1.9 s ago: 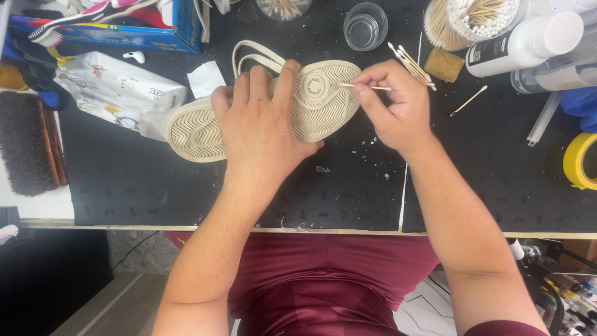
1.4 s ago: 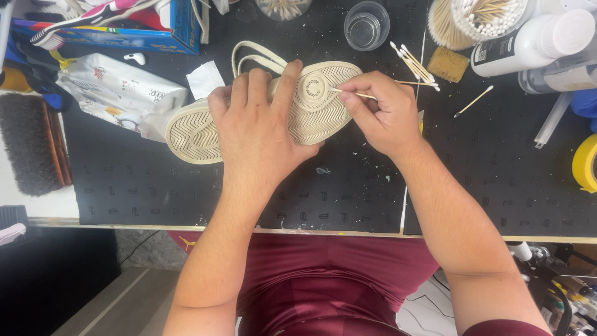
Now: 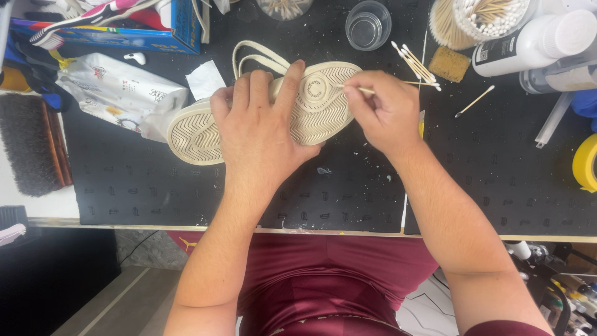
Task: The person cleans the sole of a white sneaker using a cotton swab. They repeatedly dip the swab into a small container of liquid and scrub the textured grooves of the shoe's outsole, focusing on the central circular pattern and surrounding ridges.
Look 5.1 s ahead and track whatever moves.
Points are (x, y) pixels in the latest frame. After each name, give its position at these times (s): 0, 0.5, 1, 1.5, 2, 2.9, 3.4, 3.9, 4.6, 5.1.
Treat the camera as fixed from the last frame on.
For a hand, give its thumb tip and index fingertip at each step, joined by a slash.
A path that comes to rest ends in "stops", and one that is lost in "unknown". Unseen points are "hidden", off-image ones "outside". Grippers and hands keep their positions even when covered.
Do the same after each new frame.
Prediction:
wooden cotton swab: (358, 89) (357, 96) (357, 92) (360, 93) (359, 96) (361, 97) (362, 96) (360, 96) (346, 35) hidden
right hand: (346, 91)/(347, 87) (343, 96)/(344, 92) (343, 93)/(344, 89) (348, 95)/(349, 91) (348, 95)/(348, 92) (348, 95)/(349, 92) (349, 93)/(351, 91) (349, 94)/(350, 91) (344, 35)/(344, 32) (389, 74)/(394, 69)

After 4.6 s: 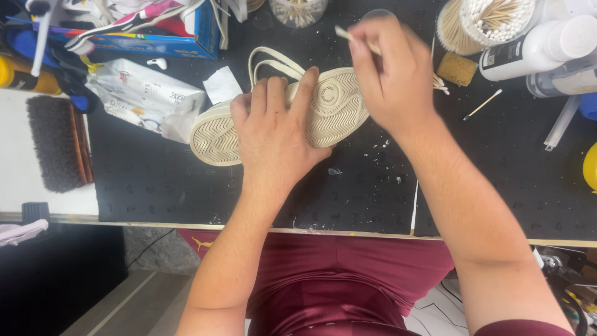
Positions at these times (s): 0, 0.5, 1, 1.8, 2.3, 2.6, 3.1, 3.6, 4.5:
wooden cotton swab: hidden hidden (413, 87) (390, 40) (386, 87) (373, 105) (372, 105) (375, 103) (374, 108)
right hand: (360, 41)/(359, 38) (401, 79)/(406, 74) (408, 84)/(413, 84) (382, 40)/(384, 41) (377, 84)/(379, 81) (367, 104)/(369, 99) (361, 107)/(366, 100) stops

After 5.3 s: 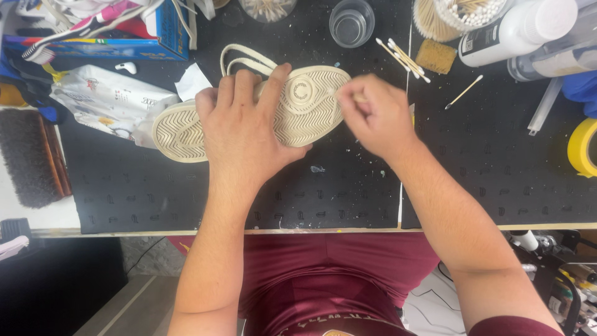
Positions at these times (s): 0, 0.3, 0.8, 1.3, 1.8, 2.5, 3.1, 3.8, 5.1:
wooden cotton swab: (353, 97) (349, 103) (351, 103) (356, 95) (353, 97) (374, 78) (368, 26) (358, 96) (359, 96)
right hand: (342, 99)/(346, 96) (341, 100)/(344, 95) (342, 98)/(348, 95) (342, 96)/(348, 93) (341, 100)/(345, 96) (363, 71)/(367, 71) (359, 16)/(368, 22) (347, 96)/(350, 90) (346, 93)/(350, 91)

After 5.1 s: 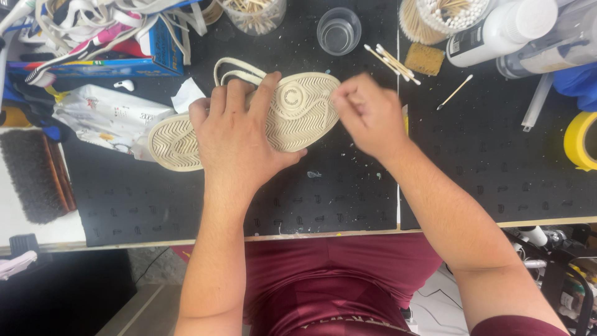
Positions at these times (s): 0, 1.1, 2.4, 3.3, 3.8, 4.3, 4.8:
wooden cotton swab: (350, 99) (348, 105) (352, 94) (365, 40) (356, 96) (346, 109) (346, 107)
right hand: (336, 96)/(340, 94) (336, 99)/(340, 98) (341, 100)/(344, 95) (365, 46)/(366, 41) (365, 98)/(374, 92) (341, 109)/(342, 101) (338, 106)/(341, 100)

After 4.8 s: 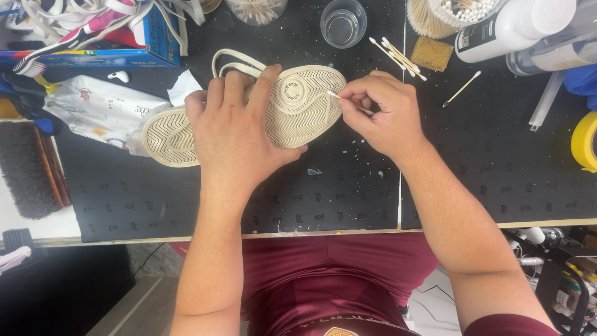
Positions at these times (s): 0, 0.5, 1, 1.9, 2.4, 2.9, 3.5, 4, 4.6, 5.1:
wooden cotton swab: (351, 104) (346, 108) (353, 109) (356, 103) (363, 94) (363, 98) (357, 106) (356, 106) (361, 94) (359, 93)

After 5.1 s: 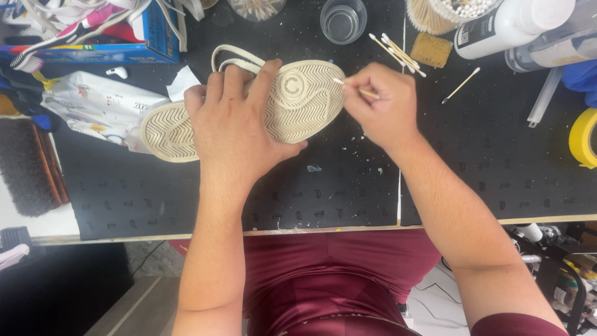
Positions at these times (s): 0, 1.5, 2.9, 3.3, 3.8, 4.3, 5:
wooden cotton swab: (357, 89) (363, 94) (397, 77) (390, 71) (376, 70) hidden hidden
left hand: (300, 148)/(275, 61) (299, 149)/(273, 65) (294, 149)/(272, 71) (297, 151)/(264, 84) (298, 151)/(279, 66) (295, 149)/(278, 60) (295, 149)/(273, 66)
right hand: (346, 89)/(350, 90) (351, 96)/(360, 97) (390, 70)/(395, 62) (380, 64)/(383, 62) (363, 68)/(367, 62) (341, 3)/outside (372, 48)/(377, 43)

